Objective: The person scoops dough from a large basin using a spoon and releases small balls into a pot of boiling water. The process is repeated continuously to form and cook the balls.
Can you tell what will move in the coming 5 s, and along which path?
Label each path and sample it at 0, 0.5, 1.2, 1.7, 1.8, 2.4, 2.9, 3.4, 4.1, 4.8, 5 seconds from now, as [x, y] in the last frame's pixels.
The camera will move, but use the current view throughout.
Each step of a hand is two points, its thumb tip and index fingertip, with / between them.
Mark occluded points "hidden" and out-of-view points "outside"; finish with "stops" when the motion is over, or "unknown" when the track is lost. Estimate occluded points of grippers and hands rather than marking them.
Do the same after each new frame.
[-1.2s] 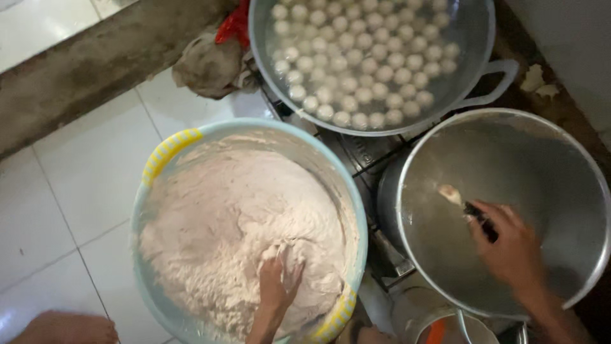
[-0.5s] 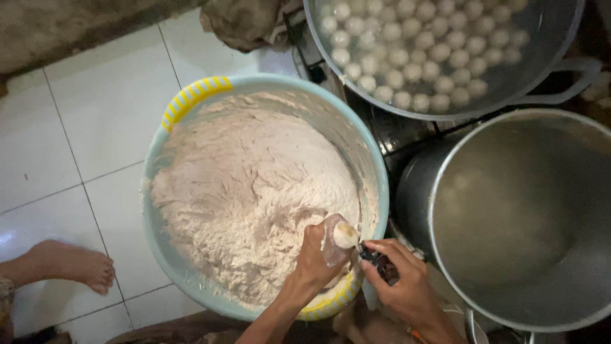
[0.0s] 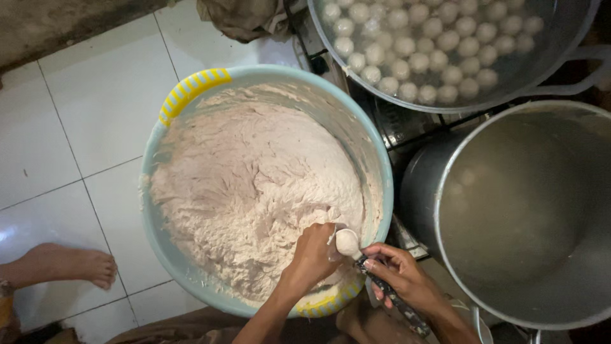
black-handled spoon: [380, 282] [478, 226] [390, 243] [380, 278] [380, 278] [524, 215] [516, 172] [384, 236] [374, 271] [499, 183] [496, 174]
small dough ball: [347, 242] [451, 187] hidden hidden hidden hidden hidden hidden hidden hidden hidden
small dough ball: hidden hidden [339, 231] [348, 238] [347, 239] [507, 173] hidden hidden hidden hidden hidden
small dough ball: hidden hidden hidden hidden hidden hidden hidden hidden [342, 233] [478, 158] hidden
left hand: [348, 256]/[346, 234] [315, 233]/[307, 224] [347, 242]/[343, 225] [346, 247]/[343, 238] [345, 249]/[341, 234] [287, 136]/[276, 137] [346, 253]/[336, 250] [338, 223]/[334, 221] [344, 248]/[342, 226] [323, 227]/[320, 213] [324, 223]/[319, 208]
right hand: [368, 264]/[360, 260] [481, 214]/[466, 209] [384, 252]/[390, 230] [369, 261]/[361, 255] [369, 260]/[361, 256] [518, 197]/[511, 195] [511, 175]/[519, 160] [379, 244]/[384, 221] [363, 254]/[356, 249] [494, 183]/[495, 171] [487, 179]/[494, 160]

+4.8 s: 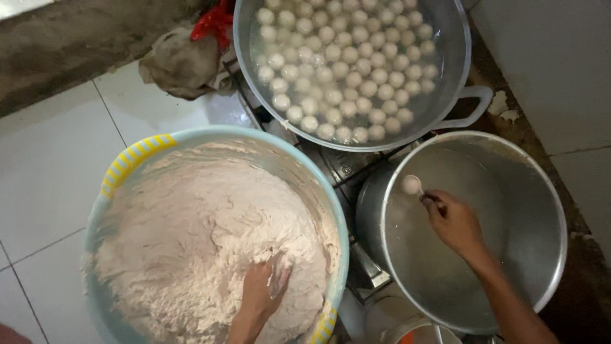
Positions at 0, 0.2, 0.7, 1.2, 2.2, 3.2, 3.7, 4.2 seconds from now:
black-handled spoon: [432, 204] [426, 198] [328, 282] [348, 317] [398, 240] [306, 302] [319, 285] [335, 318]
small dough ball: hidden hidden [304, 269] [309, 280] hidden hidden hidden hidden
left hand: [286, 269]/[281, 255] [285, 265]/[279, 250] [314, 271]/[311, 264] [308, 287]/[297, 274] [288, 280]/[290, 259] [298, 281]/[294, 268] [307, 278]/[303, 269] [300, 282]/[288, 271]
right hand: [427, 204]/[427, 194] [420, 203]/[422, 185] [326, 293]/[326, 272] [333, 303]/[327, 296] [391, 251]/[394, 232] [307, 318]/[303, 293] [320, 297]/[320, 276] [321, 299]/[312, 297]

